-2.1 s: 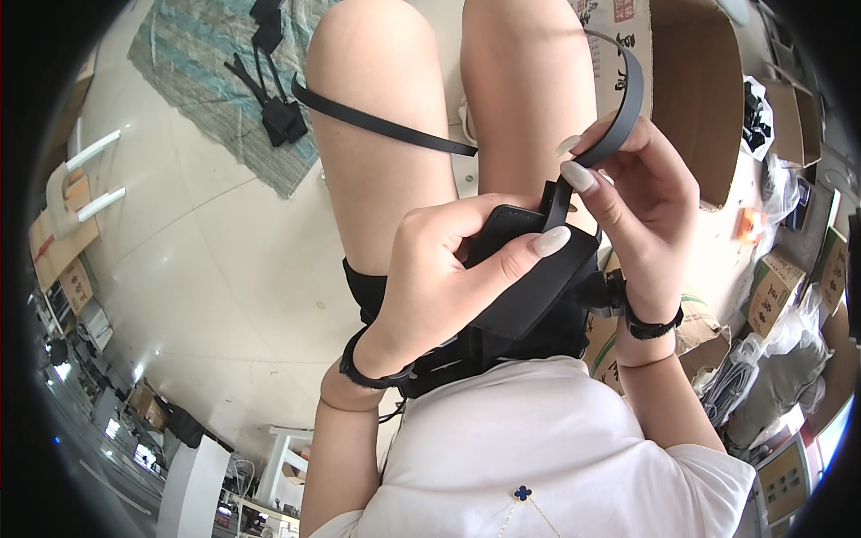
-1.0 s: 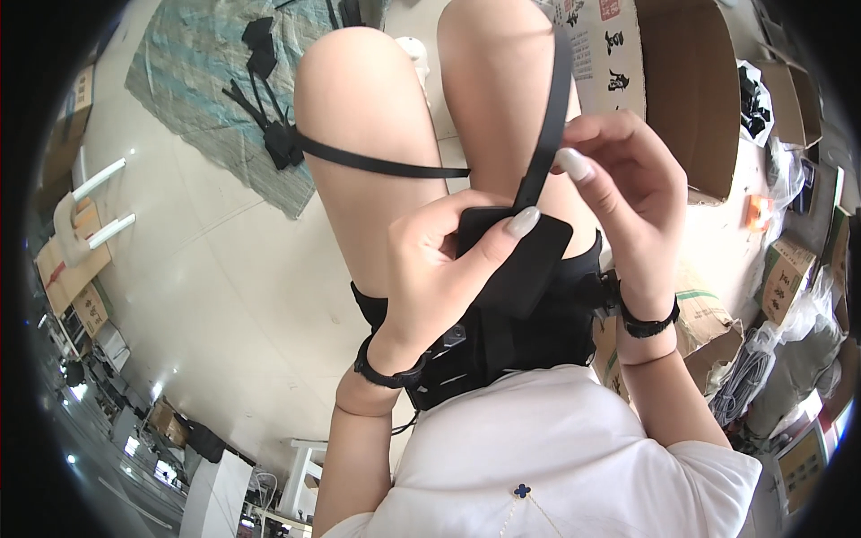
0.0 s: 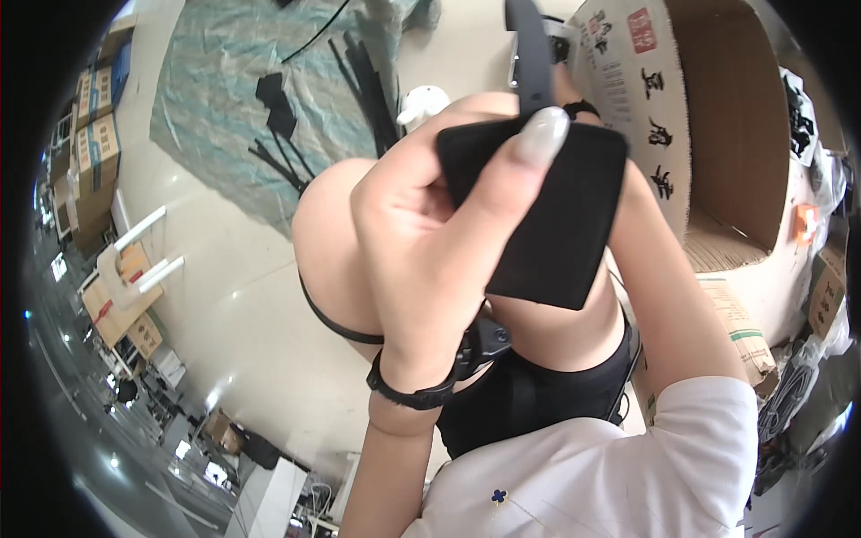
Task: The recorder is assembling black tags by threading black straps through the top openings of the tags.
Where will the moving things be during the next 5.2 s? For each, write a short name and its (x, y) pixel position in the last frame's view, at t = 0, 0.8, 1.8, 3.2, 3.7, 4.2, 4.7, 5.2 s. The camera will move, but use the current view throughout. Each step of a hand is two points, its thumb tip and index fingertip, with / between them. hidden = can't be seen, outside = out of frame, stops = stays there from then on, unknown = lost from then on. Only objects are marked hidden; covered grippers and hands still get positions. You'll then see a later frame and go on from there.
black leather tag: (545, 215) (551, 224) (585, 243) hidden (469, 256) (487, 261) (471, 311) (460, 318)
black strap: (527, 34) (514, 30) (552, 39) outside (393, 67) (450, 32) (449, 7) (383, 125)
small metal screw post: hidden hidden hidden hidden (430, 127) (425, 192) (416, 184) (466, 221)
left hand: (567, 122)/(566, 136) (536, 148)/(531, 136) (604, 223)/(585, 206) (606, 247)/(600, 203) (433, 199)/(460, 129) (407, 225)/(440, 198) (447, 155)/(485, 153) (485, 203)/(549, 199)
right hand: (552, 75)/(558, 70) (570, 50)/(574, 55) (692, 180)/(666, 169) (664, 173)/(646, 141) (647, 74)/(623, 65) (569, 160)/(568, 155) (599, 149)/(603, 146) (634, 144)/(594, 122)

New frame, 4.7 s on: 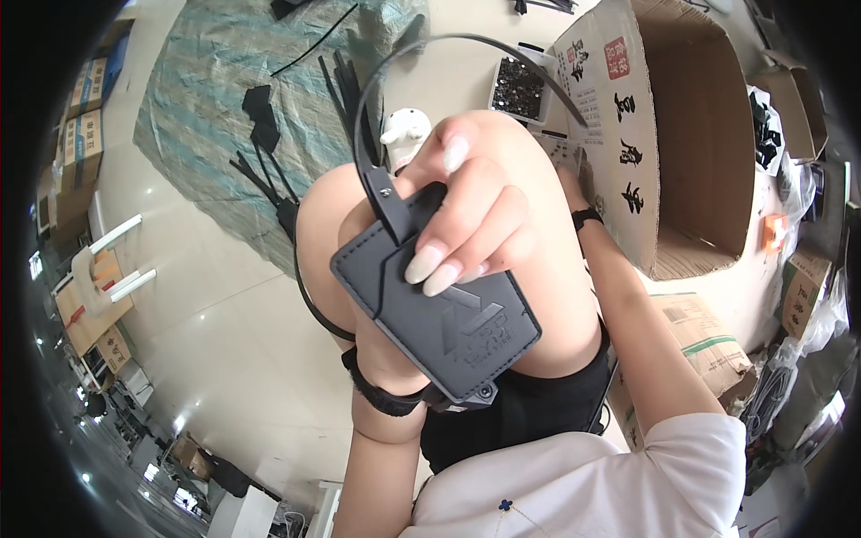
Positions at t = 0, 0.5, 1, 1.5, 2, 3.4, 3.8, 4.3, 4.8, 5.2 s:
black leather tag: (437, 303) (443, 306) (544, 295) (544, 209) (563, 212) (635, 224) (652, 225) hidden hidden hidden
black strap: (417, 43) (369, 132) (510, 163) (613, 56) (546, 72) (572, 57) (589, 60) (584, 51) (573, 43) (577, 41)
small metal screw post: (385, 192) (428, 224) hidden hidden hidden hidden hidden hidden hidden hidden
small metal stud cap: hidden (578, 176) hidden hidden hidden (630, 221) (646, 226) hidden hidden hidden
left hand: (410, 168)/(443, 163) (444, 205)/(498, 200) (549, 252)/(576, 255) (556, 222)/(546, 177) (537, 208)/(537, 184) (564, 246)/(587, 199) (575, 251)/(593, 196) (583, 264)/(603, 205) (573, 246)/(588, 184) (578, 246)/(593, 189)
right hand: (547, 174)/(550, 171) (574, 158)/(538, 143) (551, 280)/(519, 241) (580, 155)/(575, 164) (591, 188)/(619, 179) (599, 243)/(675, 153) (589, 242)/(659, 203) (581, 224)/(649, 245) (595, 179)/(638, 214) (606, 198)/(648, 214)

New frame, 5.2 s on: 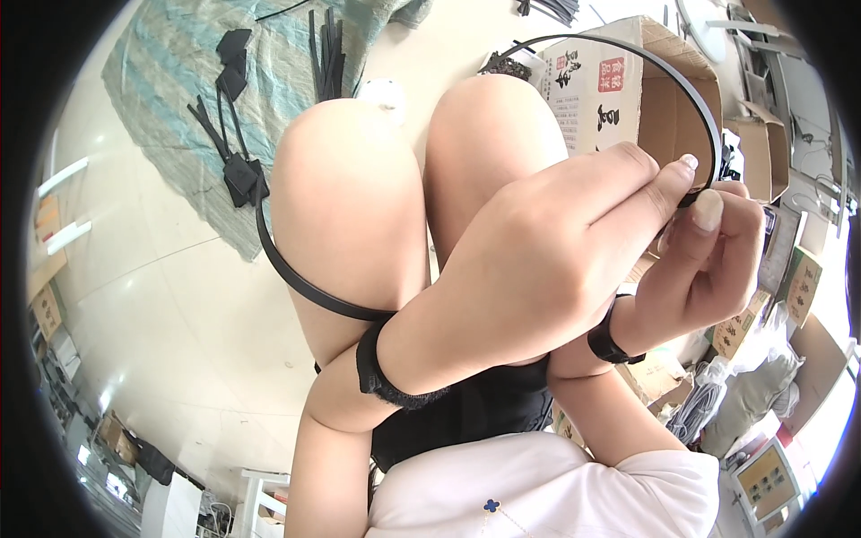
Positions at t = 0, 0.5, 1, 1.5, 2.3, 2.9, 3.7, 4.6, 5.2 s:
black leather tag: hidden hidden hidden hidden hidden (452, 404) (238, 185) stops
black strap: (652, 58) (650, 57) (648, 57) (637, 83) (680, 123) (526, 202) (214, 127) stops
black strap: (284, 272) (284, 272) (284, 272) (284, 272) (284, 272) (284, 272) (362, 253) (355, 349) (351, 395)
left hand: (640, 220)/(672, 172) (629, 225)/(666, 171) (628, 234)/(666, 177) (663, 265)/(691, 235) (659, 428)/(693, 405) (320, 507)/(289, 491) (197, 212)/(191, 210) (305, 310)/(310, 317) (194, 335)/(247, 335)
right hand: (683, 182)/(695, 208) (678, 182)/(694, 212) (684, 178)/(684, 213) (741, 206)/(715, 231) (761, 399)/(718, 375) outside/(464, 441) (422, 288)/(439, 261) (421, 373)/(432, 365) (431, 407)/(441, 397)

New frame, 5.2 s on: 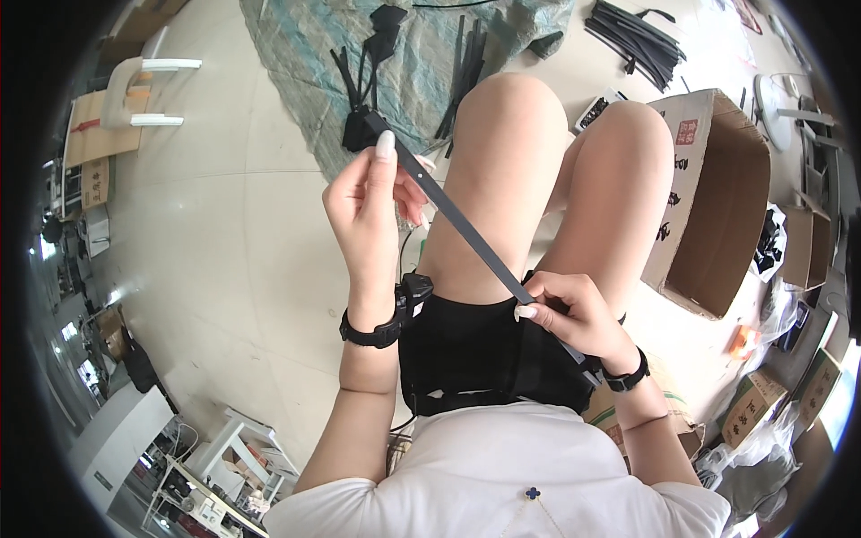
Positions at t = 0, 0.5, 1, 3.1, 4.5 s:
black strap: (482, 249) (511, 226) (545, 227) hidden (724, 71)
left hand: (387, 145)/(418, 173) (501, 176)/(504, 187) (542, 127)/(541, 154) (671, 80)/(665, 111) (634, 2)/(670, 31)
right hand: (518, 311)/(526, 309) (534, 296)/(524, 293) (560, 341)/(546, 339) (649, 208)/(665, 216) (741, 80)/(720, 115)

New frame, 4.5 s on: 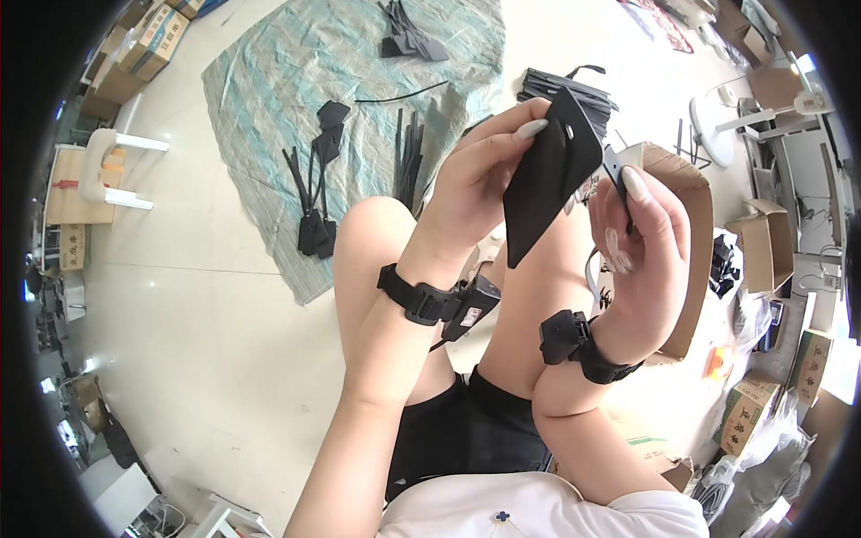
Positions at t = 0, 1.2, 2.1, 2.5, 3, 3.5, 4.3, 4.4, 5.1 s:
black strap: (615, 175) (561, 205) (582, 173) (570, 145) (592, 138) (613, 155) hidden hidden hidden
black leather tag: (549, 175) (543, 206) (553, 220) (555, 203) (565, 209) (571, 225) (577, 228) (575, 226) (572, 219)
left hand: (518, 123)/(560, 141) (543, 137)/(554, 142) (586, 183)/(576, 194) (576, 203)/(572, 187) (575, 207)/(579, 173) (588, 230)/(581, 209) (578, 224)/(579, 212) (578, 222)/(580, 207) (594, 220)/(589, 203)
right hand: (634, 178)/(610, 225) (598, 166)/(537, 172) (587, 165)/(577, 174) (583, 189)/(601, 183) (631, 174)/(626, 169) (632, 163)/(595, 140) unknown

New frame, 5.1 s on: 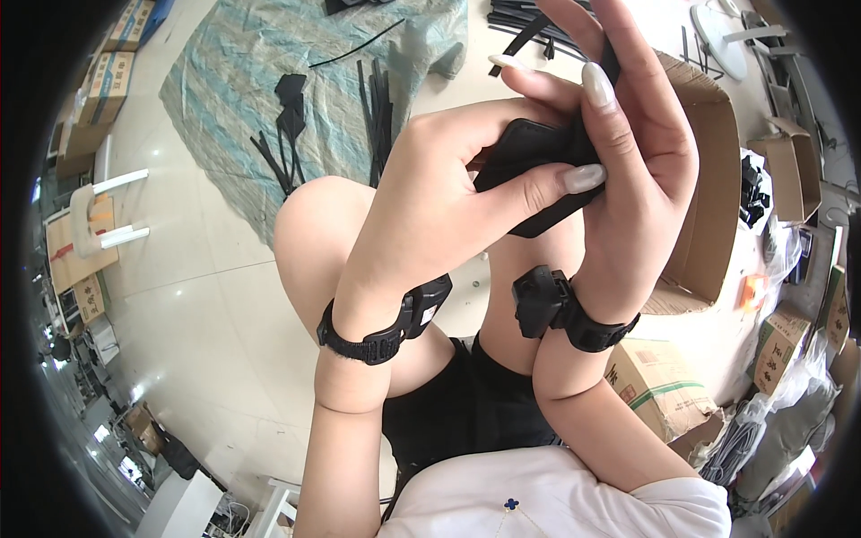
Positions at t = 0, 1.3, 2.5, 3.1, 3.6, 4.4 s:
black strap: hidden (600, 39) (698, 153) (703, 124) (529, 10) (508, 18)
black leather tag: (541, 175) (533, 180) (545, 152) (540, 186) (531, 122) (511, 130)
left hand: (577, 173)/(567, 145) (564, 128)/(545, 139) (579, 161)/(563, 134) (563, 145)/(562, 141) (477, 59)/(496, 68) (527, 62)/(532, 78)

